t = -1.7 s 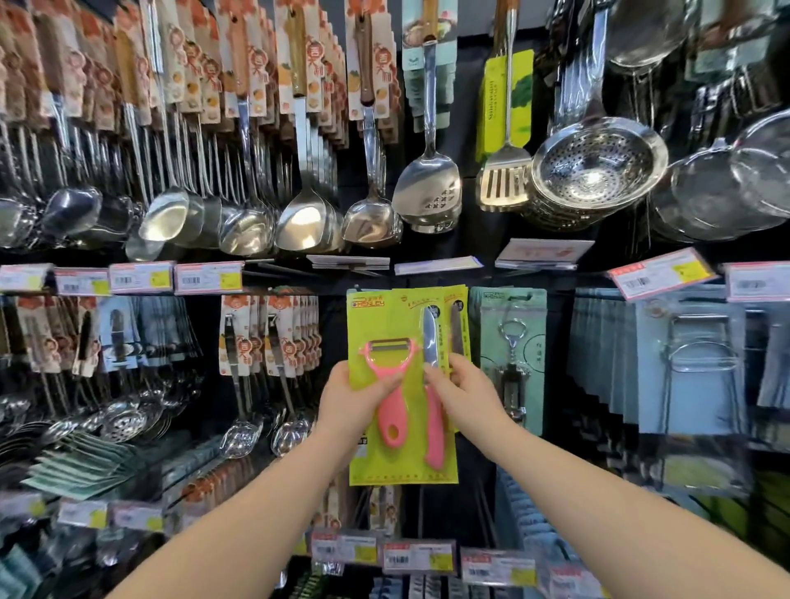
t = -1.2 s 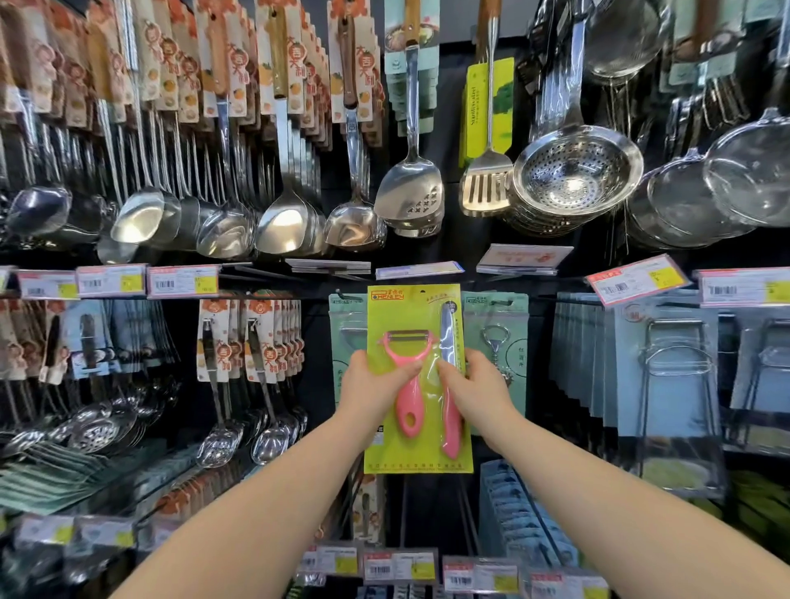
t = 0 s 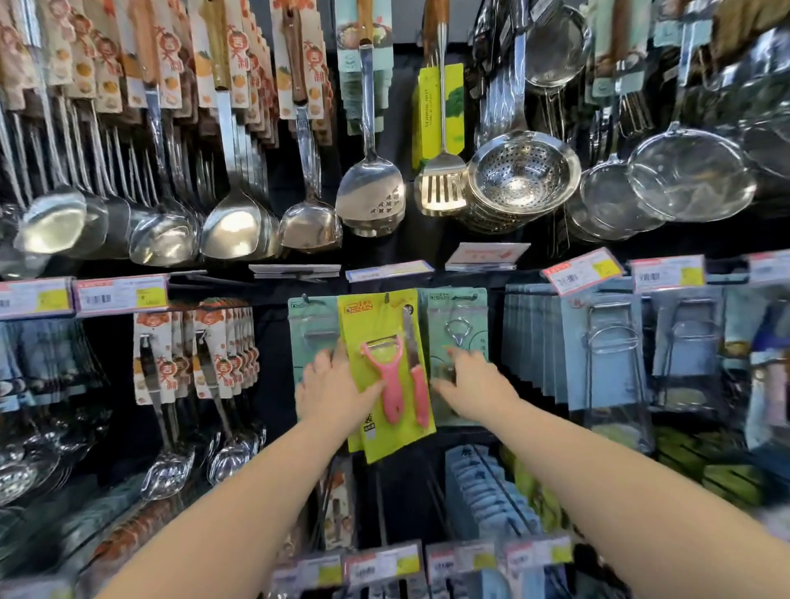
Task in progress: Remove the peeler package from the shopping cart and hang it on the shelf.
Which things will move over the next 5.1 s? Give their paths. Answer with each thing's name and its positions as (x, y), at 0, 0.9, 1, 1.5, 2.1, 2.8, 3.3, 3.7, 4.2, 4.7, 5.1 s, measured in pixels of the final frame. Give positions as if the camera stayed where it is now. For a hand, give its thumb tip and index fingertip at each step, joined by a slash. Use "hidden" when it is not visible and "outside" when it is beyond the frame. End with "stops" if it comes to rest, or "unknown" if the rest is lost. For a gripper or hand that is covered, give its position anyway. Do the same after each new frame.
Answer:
left hand: (384, 374)/(336, 335) outside/(705, 531) outside unknown
right hand: (428, 374)/(447, 351) outside outside unknown

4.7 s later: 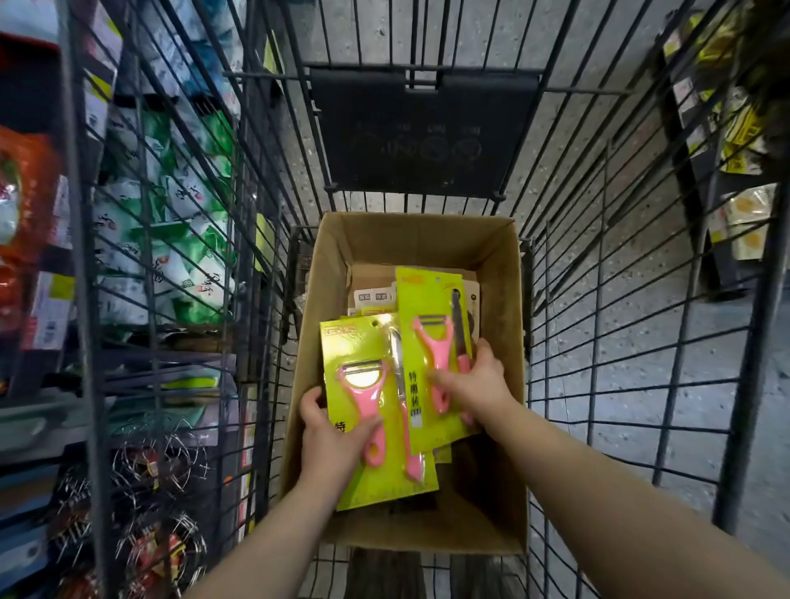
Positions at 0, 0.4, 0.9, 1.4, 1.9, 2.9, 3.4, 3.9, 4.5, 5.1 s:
pink peeler and knife set on yellow card: (434, 356) (430, 367) (442, 339) (560, 447) hidden hidden hidden hidden hidden hidden
pink peeler and knife set on yellow card: (374, 410) (352, 410) (315, 399) outside hidden hidden hidden hidden hidden hidden
left hand: (380, 418)/(329, 392) (369, 418)/(356, 395) (331, 402)/(315, 370) outside unknown
right hand: (427, 372)/(473, 342) (418, 377)/(465, 353) (479, 334)/(490, 301) (652, 406)/(650, 271) unknown

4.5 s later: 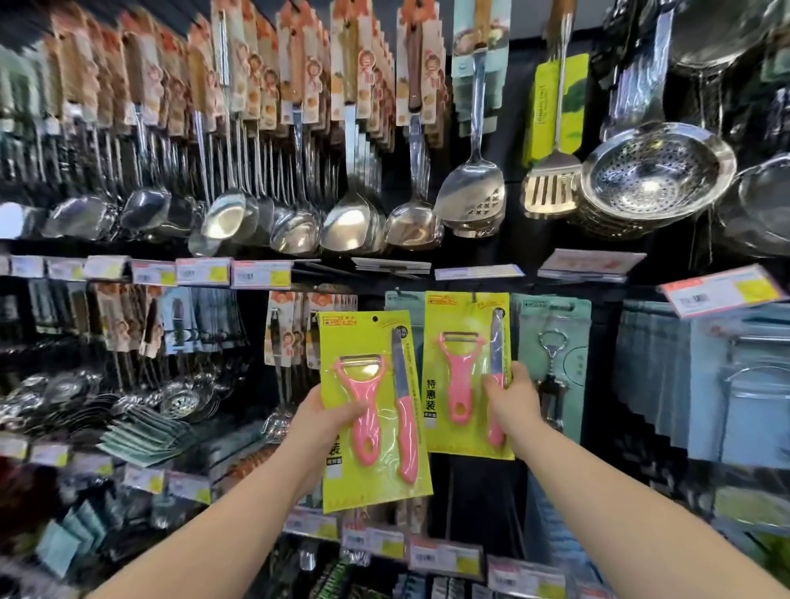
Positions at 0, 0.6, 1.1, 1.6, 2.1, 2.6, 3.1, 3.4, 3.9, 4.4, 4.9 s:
pink peeler and knife set on yellow card: (374, 409) (414, 402) (467, 381) (467, 380) (467, 375) (471, 369) (471, 369) (471, 369) hidden hidden hidden
left hand: (371, 401)/(354, 381) (409, 399)/(399, 378) (461, 380)/(437, 354) (460, 377)/(442, 352) (459, 373)/(433, 342) (454, 398)/(434, 341) (587, 547)/(578, 457) outside unknown
right hand: (490, 373)/(512, 357) (473, 365)/(476, 364) (495, 363)/(506, 355) (495, 361)/(508, 352) (491, 358)/(507, 350) (503, 408)/(522, 369) outside/(717, 530) outside unknown

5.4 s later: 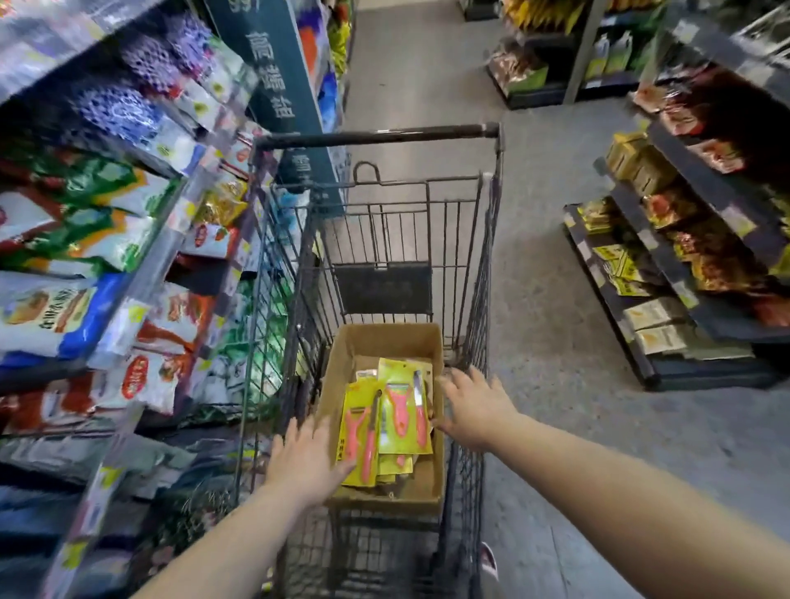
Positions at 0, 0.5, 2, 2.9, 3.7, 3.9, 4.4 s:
pink peeler and knife set on yellow card: (405, 405) (405, 405) (409, 398) (397, 336) (145, 465) outside hidden
pink peeler and knife set on yellow card: (359, 432) (359, 432) (374, 436) (329, 351) outside hidden hidden
left hand: (359, 450)/(324, 407) (365, 436)/(337, 414) (372, 452)/(359, 446) (329, 358)/(312, 349) outside unknown
right hand: (428, 414)/(438, 366) (394, 408)/(406, 379) (419, 400)/(430, 387) (399, 330)/(418, 308) (135, 478)/(148, 388) outside unknown

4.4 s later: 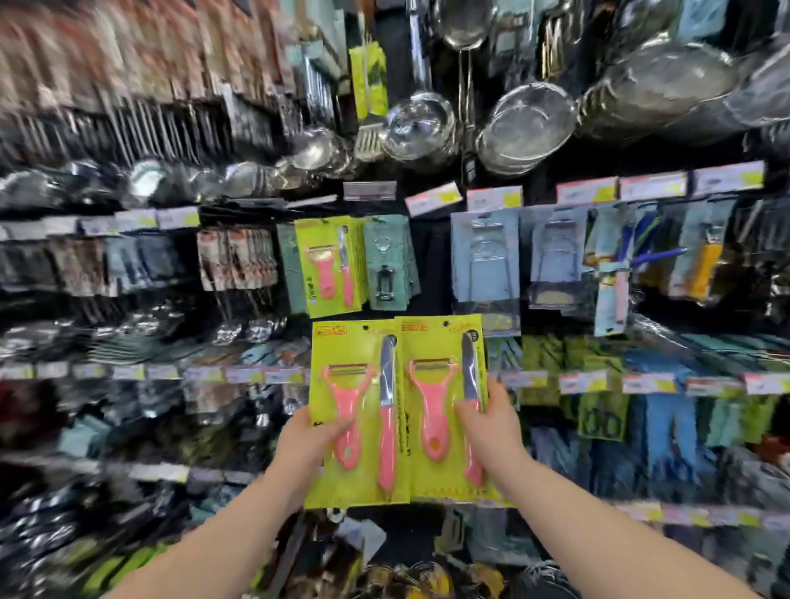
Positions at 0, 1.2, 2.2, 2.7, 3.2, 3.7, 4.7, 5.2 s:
pink peeler and knife set on yellow card: (447, 409) (316, 272) (336, 269) (332, 257) hidden hidden hidden hidden
pink peeler and knife set on yellow card: (358, 413) (269, 300) (277, 283) (302, 277) (324, 270) (329, 270) stops
left hand: (354, 417)/(341, 413) (269, 298)/(250, 301) (271, 284)/(265, 282) (294, 279)/(290, 277) (314, 266)/(298, 266) (322, 271)/(308, 263) (344, 328)/(346, 288) (436, 401)/(446, 350)
right hand: (460, 400)/(483, 376) (328, 268)/(346, 252) (343, 268)/(355, 258) (323, 254)/(329, 256) (335, 256)/(349, 248) (342, 257)/(355, 251) (368, 329)/(389, 300) (475, 419)/(515, 382)

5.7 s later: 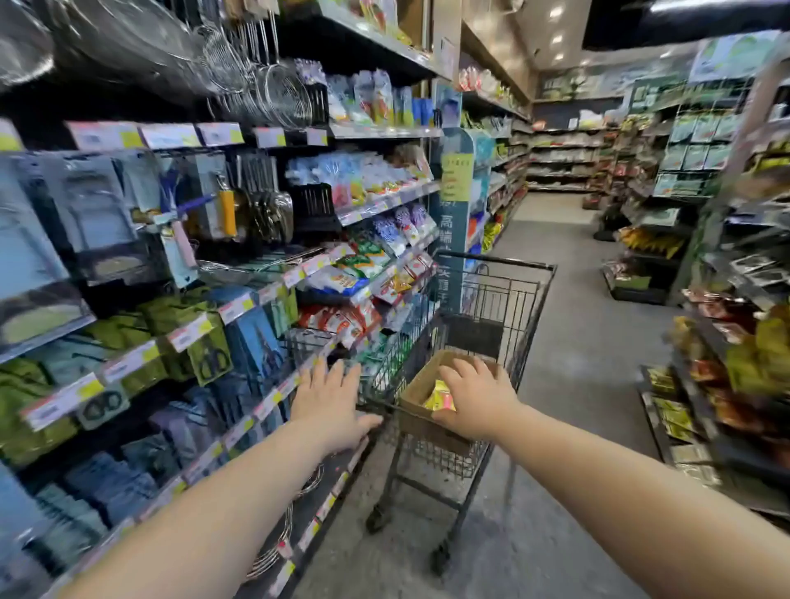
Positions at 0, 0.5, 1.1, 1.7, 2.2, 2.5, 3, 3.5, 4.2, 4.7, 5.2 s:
pink peeler and knife set on yellow card: (439, 396) (439, 396) (439, 396) (439, 396) (439, 396) (439, 396) (454, 405) (459, 403) (460, 345) (431, 305) (313, 312)
pink peeler and knife set on yellow card: hidden hidden hidden (424, 433) (424, 433) (424, 433) (428, 438) (430, 434) (427, 376) (387, 331) (253, 347)
left hand: (383, 410)/(356, 356) (442, 381)/(426, 342) (446, 350)/(437, 324) (449, 362)/(436, 347) (442, 390)/(434, 379) (443, 408)/(432, 399) (440, 413)/(426, 409) (441, 408)/(433, 407) (439, 352)/(431, 351) (410, 312)/(406, 308) (299, 327)/(282, 325)
right hand: (430, 407)/(437, 361) (486, 376)/(499, 348) (480, 348)/(491, 329) (475, 354)/(482, 343) (461, 386)/(468, 379) (458, 400)/(466, 397) (464, 408)/(471, 410) (468, 406)/(474, 409) (468, 344)/(473, 343) (441, 295)/(441, 293) (335, 296)/(335, 291)

